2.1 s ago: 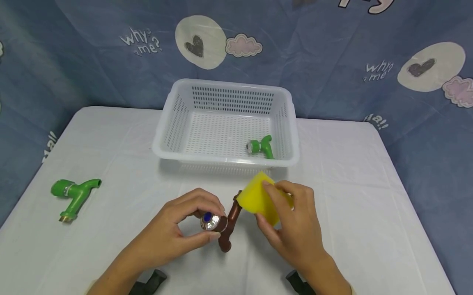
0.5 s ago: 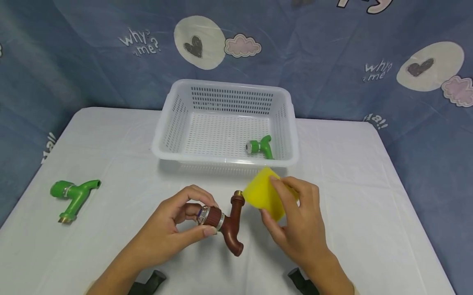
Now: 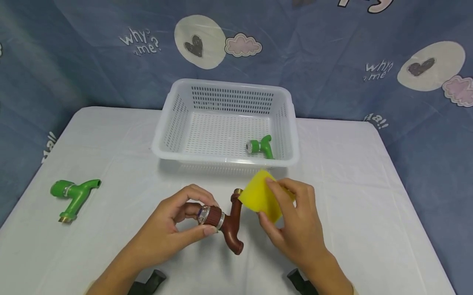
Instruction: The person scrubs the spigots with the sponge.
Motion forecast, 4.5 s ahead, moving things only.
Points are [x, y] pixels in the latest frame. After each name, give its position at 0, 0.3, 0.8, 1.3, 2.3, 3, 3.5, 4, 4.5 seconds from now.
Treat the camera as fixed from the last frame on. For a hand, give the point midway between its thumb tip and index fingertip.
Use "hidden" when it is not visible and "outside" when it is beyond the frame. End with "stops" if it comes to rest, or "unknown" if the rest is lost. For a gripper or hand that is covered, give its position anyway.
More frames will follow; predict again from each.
yellow sponge: [262, 196] [262, 199] [265, 196] [252, 209] [268, 194] [270, 194] [267, 195] [265, 199] [265, 200]
right hand: [257, 194] [257, 199] [259, 194] [251, 207] [263, 192] stops

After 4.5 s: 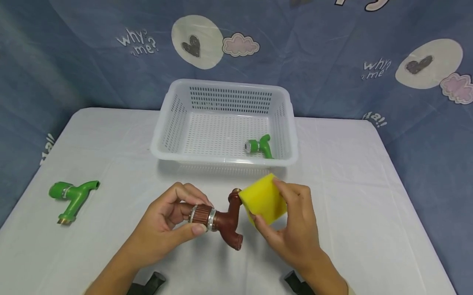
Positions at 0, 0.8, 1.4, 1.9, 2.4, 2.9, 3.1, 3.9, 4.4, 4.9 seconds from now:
brown spigot: [225, 221] [222, 220] [223, 221] [222, 222] [224, 222] [223, 216] [222, 218] [219, 152] [235, 126] [231, 138]
yellow sponge: [263, 200] [258, 203] [252, 212] [249, 218] [256, 203] [253, 207] [257, 198] [282, 184] [308, 185] [317, 182]
left hand: [196, 216] [195, 216] [199, 217] [198, 215] [197, 214] [199, 206] [198, 208] [194, 145] [215, 120] [214, 134]
right hand: [261, 194] [255, 202] [251, 211] [251, 218] [252, 202] [254, 206] [254, 199] [279, 184] [306, 184] [314, 183]

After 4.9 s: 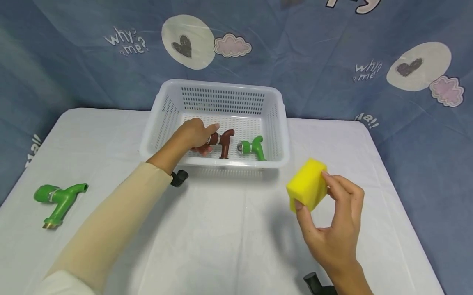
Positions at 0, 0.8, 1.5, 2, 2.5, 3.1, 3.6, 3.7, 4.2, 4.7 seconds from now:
green spigot: [62, 198] [62, 198] [62, 198] [62, 198] [60, 200] [77, 200] [145, 212] [166, 216] [199, 230] [205, 229]
yellow sponge: [307, 185] [306, 190] [299, 192] [302, 197] [300, 196] [298, 196] [271, 202] [255, 211] [224, 233] [247, 206]
left hand: [206, 135] [207, 145] [152, 129] [45, 177] [50, 194] [70, 197] [141, 206] [158, 212] [195, 226] [195, 223]
right hand: [305, 186] [305, 191] [297, 193] [298, 197] [296, 197] [294, 197] [267, 204] [252, 212] [215, 240] [236, 209]

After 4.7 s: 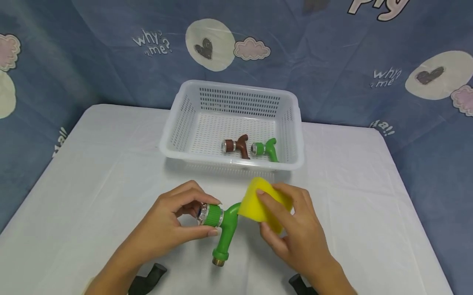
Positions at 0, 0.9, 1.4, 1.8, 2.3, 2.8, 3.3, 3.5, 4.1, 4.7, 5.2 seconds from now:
green spigot: [228, 221] [231, 211] [233, 212] [235, 216] [237, 206] [230, 205] [228, 205] [231, 202] [230, 200] [230, 201] [226, 202]
yellow sponge: [264, 204] [278, 195] [276, 198] [271, 204] [282, 195] [262, 203] [253, 210] [274, 194] [277, 194] [277, 194] [256, 204]
left hand: [213, 217] [216, 208] [219, 212] [223, 213] [219, 204] [214, 197] stops
right hand: [253, 206] [265, 194] [261, 196] [258, 205] [269, 195] [253, 206] [246, 211] [263, 198] [267, 197] [267, 198] [252, 208]

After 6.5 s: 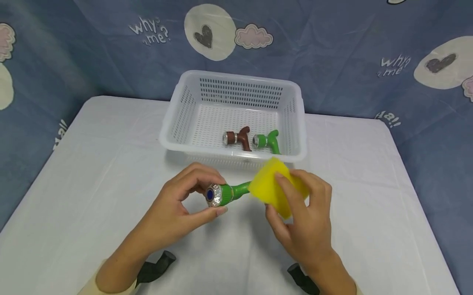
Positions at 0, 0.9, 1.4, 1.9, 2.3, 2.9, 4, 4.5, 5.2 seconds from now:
green spigot: [230, 193] [232, 191] [228, 190] [230, 193] [225, 194] [231, 186] [231, 203] [238, 204] [238, 207]
yellow sponge: [276, 187] [285, 185] [275, 188] [264, 194] [254, 203] [274, 188] [257, 202] [270, 188] [269, 190]
right hand: [267, 188] [275, 186] [265, 190] [260, 194] [248, 202] [267, 188] [249, 201] [263, 187] [261, 188]

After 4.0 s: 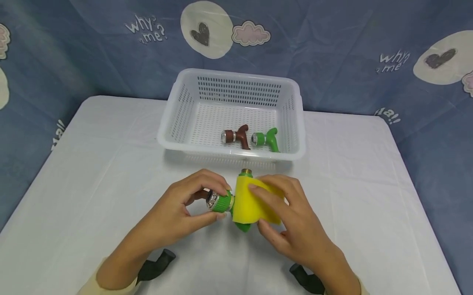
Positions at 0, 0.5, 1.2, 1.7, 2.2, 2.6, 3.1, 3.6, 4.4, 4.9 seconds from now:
yellow sponge: [255, 201] [268, 186] [268, 189] [261, 192] [263, 191] [272, 187] [270, 187] [258, 194] [255, 198] [253, 200]
left hand: [219, 206] [218, 203] [220, 206] [220, 208] [221, 206] [218, 203] [217, 199] [219, 199] [215, 191] [212, 187]
right hand: [248, 199] [261, 186] [260, 187] [255, 190] [258, 189] [262, 186] [262, 185] [253, 193] [250, 196] [251, 198]

